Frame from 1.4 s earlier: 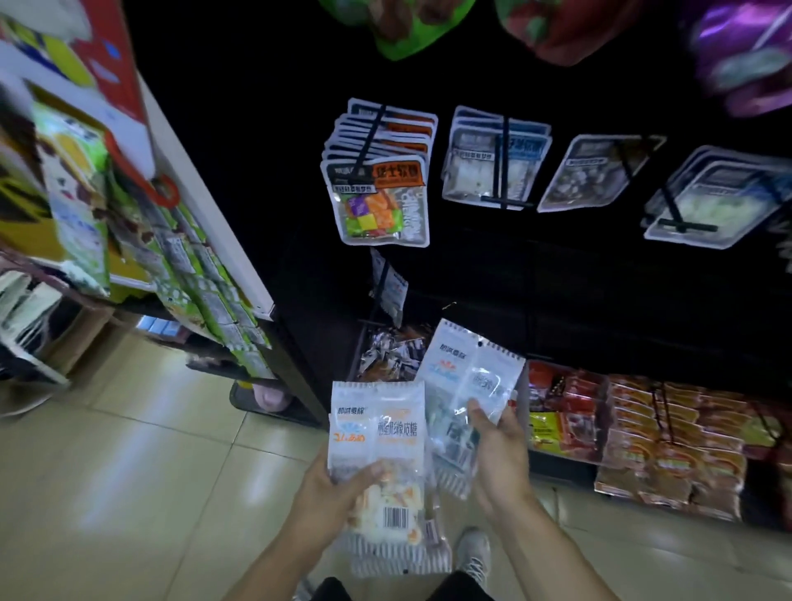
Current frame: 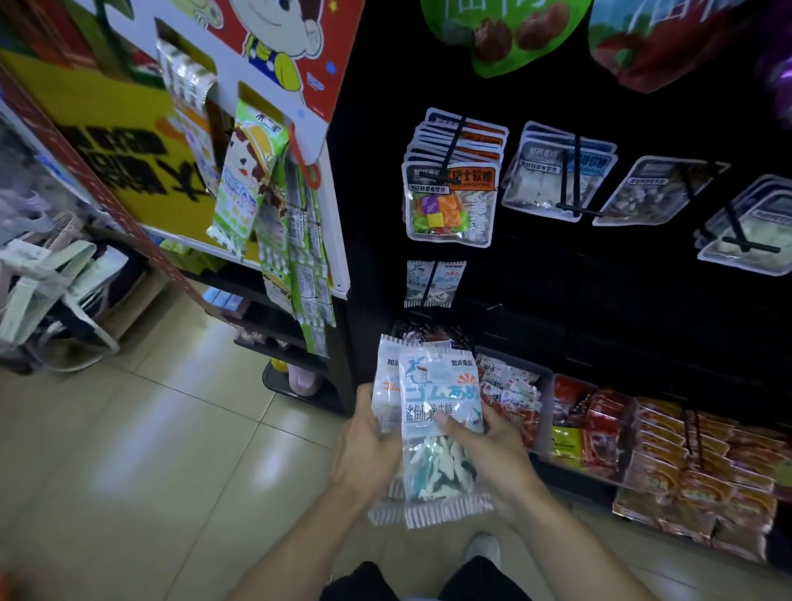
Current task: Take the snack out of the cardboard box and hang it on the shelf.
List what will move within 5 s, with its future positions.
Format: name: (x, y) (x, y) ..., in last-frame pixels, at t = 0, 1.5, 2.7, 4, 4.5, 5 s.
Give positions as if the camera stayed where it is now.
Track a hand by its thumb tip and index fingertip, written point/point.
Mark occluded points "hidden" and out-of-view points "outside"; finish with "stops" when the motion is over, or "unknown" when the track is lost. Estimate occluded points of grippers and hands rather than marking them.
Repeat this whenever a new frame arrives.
blue shark gummy bag: (442, 434) (429, 308) (432, 288) stops
blue shark gummy bag: hidden hidden (498, 383) (462, 404) (426, 337) (426, 322)
purple bear gummy bag: hidden hidden hidden (373, 464) (387, 450) (388, 432)
orange fried-egg gummy bag: (387, 403) (383, 416) (462, 384) hidden (386, 365) (386, 352)
left hand: (417, 412)/(394, 395) (378, 405)/(360, 398) (501, 424)/(451, 374) (372, 437)/(357, 423) (379, 426)/(363, 399) (381, 415)/(367, 386)
right hand: (436, 419)/(455, 402) (446, 295)/(454, 296) (461, 422)/(495, 379) (475, 379)/(476, 369) (441, 315)/(444, 315) (444, 309)/(445, 307)

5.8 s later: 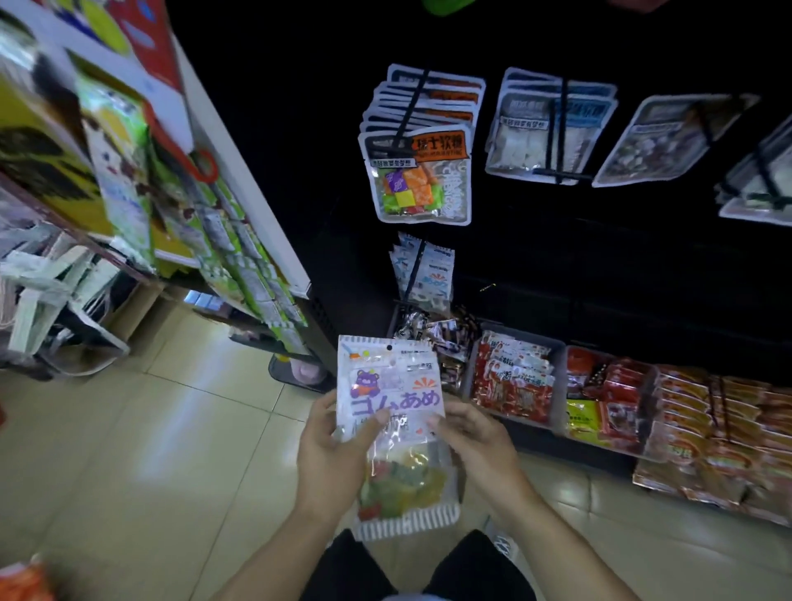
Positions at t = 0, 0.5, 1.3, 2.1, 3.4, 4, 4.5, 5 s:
purple bear gummy bag: (398, 440) (540, 434) (491, 392) (498, 363) (496, 272) (492, 277) stops
orange fried-egg gummy bag: (401, 395) (456, 439) (391, 425) (380, 440) (439, 423) (508, 435) (587, 437) (596, 366)
left hand: (384, 419)/(364, 400) (434, 420)/(442, 416) (370, 407)/(380, 404) (359, 428)/(367, 424) (422, 417)/(435, 411) (483, 422)/(488, 423) (569, 446)/(544, 430) (578, 403)/(566, 370)
right hand: (429, 418)/(426, 416) (564, 423)/(562, 405) (505, 379)/(508, 390) (509, 343)/(509, 342) (515, 278)/(525, 276) (532, 406)/(527, 402) (598, 409)/(597, 414) (601, 336)/(596, 339)

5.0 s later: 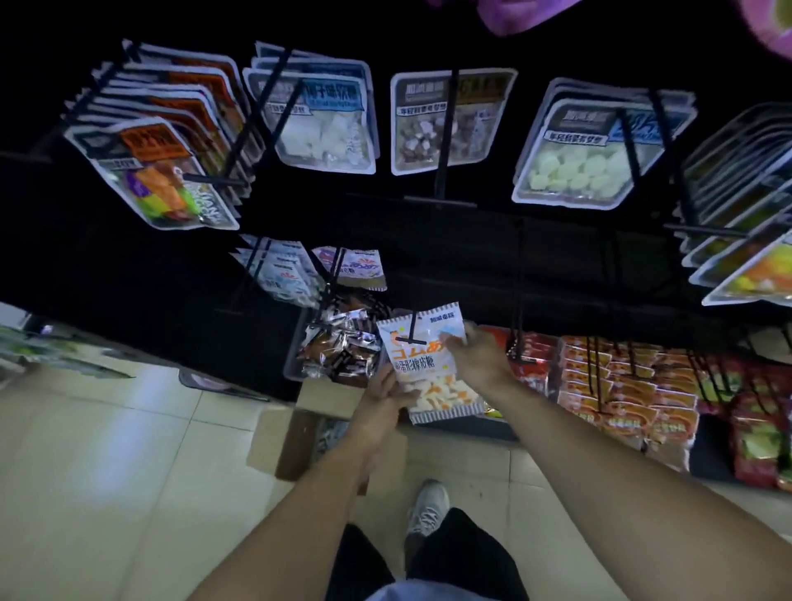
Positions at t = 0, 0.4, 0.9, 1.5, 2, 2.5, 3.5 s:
orange fried-egg gummy bag: (431, 363) (421, 365) (421, 312) (429, 256) (422, 259) stops
left hand: (416, 403)/(408, 368) (403, 394)/(397, 365) (389, 363)/(385, 333) (344, 405)/(345, 383) (298, 485)/(299, 466) (309, 479)/(311, 464) (309, 472)/(301, 439)
right hand: (441, 330)/(443, 331) (429, 335)/(437, 338) (438, 301)/(451, 293) (446, 250)/(463, 253) (416, 388)/(416, 378) (337, 456)/(341, 451) (328, 452)/(336, 443)

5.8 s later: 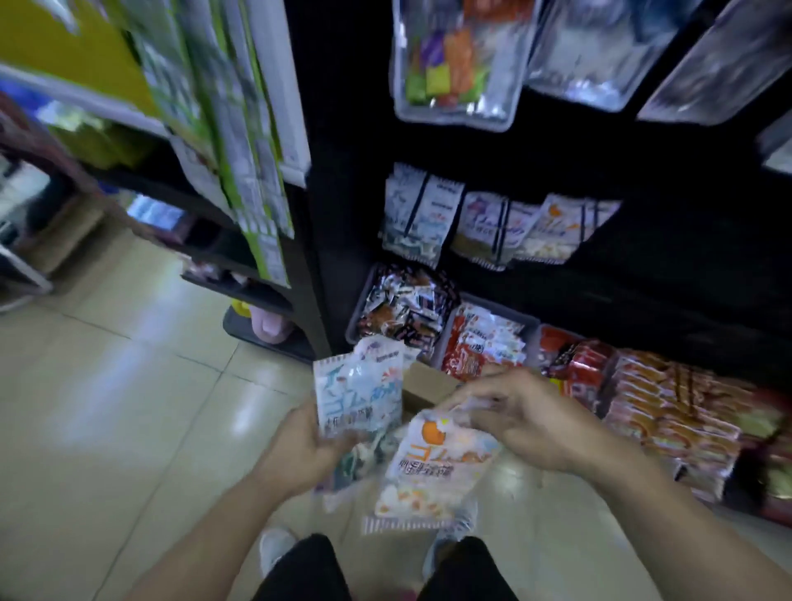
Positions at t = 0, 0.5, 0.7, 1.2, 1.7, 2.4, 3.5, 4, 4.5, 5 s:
orange fried-egg gummy bag: hidden hidden hidden hidden hidden (592, 323) (670, 324) (559, 356) (553, 332) (572, 323)
orange fried-egg gummy bag: (429, 471) (538, 456) (586, 446) (597, 428) (587, 381) (505, 312) (520, 354) (557, 369) (558, 370) (556, 360)
bunch of blue and purple candy bags: (360, 415) hidden hidden hidden (697, 486) (549, 399) (595, 422) (660, 445) (665, 439) (664, 426)
right hand: (452, 418)/(433, 414) (555, 322)/(533, 308) (596, 317)/(567, 313) (559, 299)/(540, 288) (625, 352)/(609, 309) (600, 326)/(622, 292) (680, 317)/(672, 314) (578, 342)/(573, 327) (574, 306)/(597, 325) (593, 295)/(622, 316)

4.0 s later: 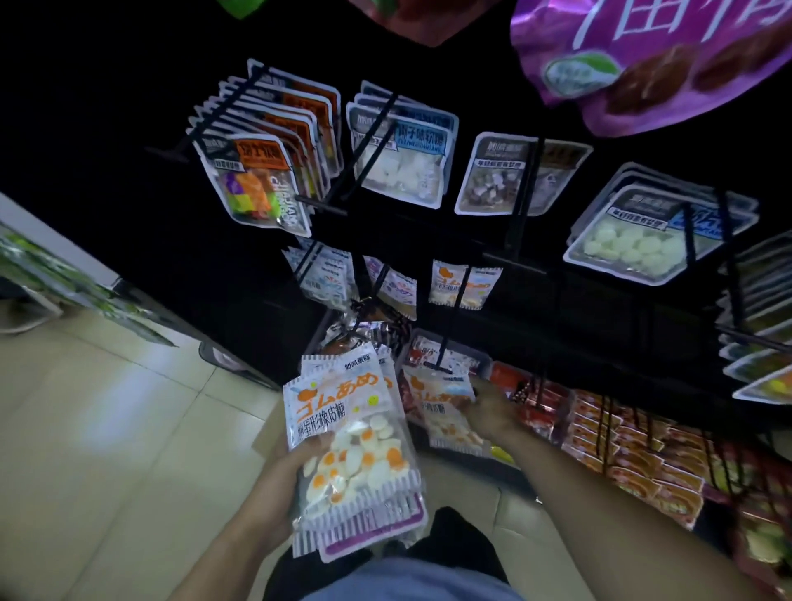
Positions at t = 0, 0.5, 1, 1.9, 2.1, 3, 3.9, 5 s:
orange fried-egg gummy bag: (444, 410) (429, 389) (436, 384) (454, 291) stops
orange fried-egg gummy bag: (353, 444) (354, 444) (352, 435) (359, 430) (357, 431) (455, 450) (432, 386) (433, 380)
orange fried-egg gummy bag: hidden hidden hidden hidden hidden (307, 421) (337, 413) (348, 416)
bunch of blue and purple candy bags: (369, 533) (377, 527) (372, 517) (364, 520) (351, 521) (303, 517) (353, 504) (359, 499)
left hand: (338, 444)/(348, 432) (345, 443)/(344, 425) (343, 440)/(347, 424) (339, 433)/(336, 393) (349, 430)/(340, 390) (299, 421)/(286, 390) (328, 412)/(310, 386) (338, 410)/(323, 380)
right hand: (452, 400)/(460, 382) (445, 367)/(461, 387) (455, 359)/(472, 383) (467, 305)/(479, 309) (361, 398)/(386, 390) (456, 411)/(460, 423) (451, 358)/(455, 359) (460, 359)/(460, 378)

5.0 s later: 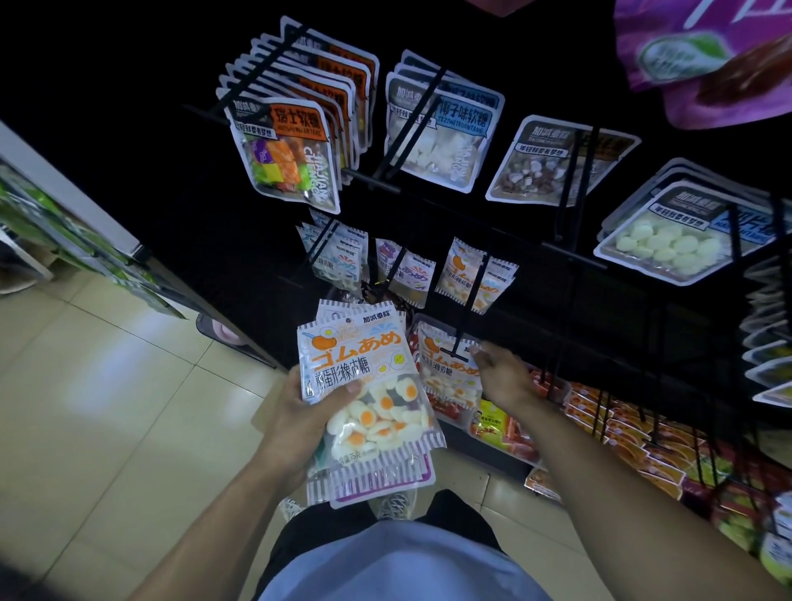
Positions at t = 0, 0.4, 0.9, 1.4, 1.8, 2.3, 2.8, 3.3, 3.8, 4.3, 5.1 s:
orange fried-egg gummy bag: (445, 367) (447, 365) (468, 289) (466, 284) (466, 284) (466, 284) (466, 284) (466, 284) (466, 284) hidden hidden
orange fried-egg gummy bag: (368, 399) (376, 393) (365, 393) (359, 388) (412, 393) (457, 439) (444, 360) (443, 372) (453, 341) (461, 293) (461, 293)
bunch of blue and purple candy bags: (377, 481) (379, 479) (365, 483) (352, 481) (320, 410) (313, 417) (315, 431) (333, 430) (346, 424) (344, 416) (307, 380)
left hand: (360, 393)/(342, 362) (370, 391)/(349, 359) (361, 396)/(339, 360) (360, 394)/(340, 354) (326, 377)/(314, 357) (306, 389)/(294, 372) (299, 415)/(291, 390) (317, 410)/(304, 388) (330, 408)/(318, 380) (328, 399)/(311, 373) (286, 355)/(282, 336)
right hand: (475, 348)/(473, 366) (476, 343)/(471, 361) (495, 290)/(489, 291) (386, 346)/(409, 343) (424, 380)/(437, 356) (476, 396)/(489, 427) (465, 347)/(461, 350) (468, 354)/(473, 348) (474, 325)/(475, 343) (504, 296)/(512, 286) (381, 385)/(376, 394)

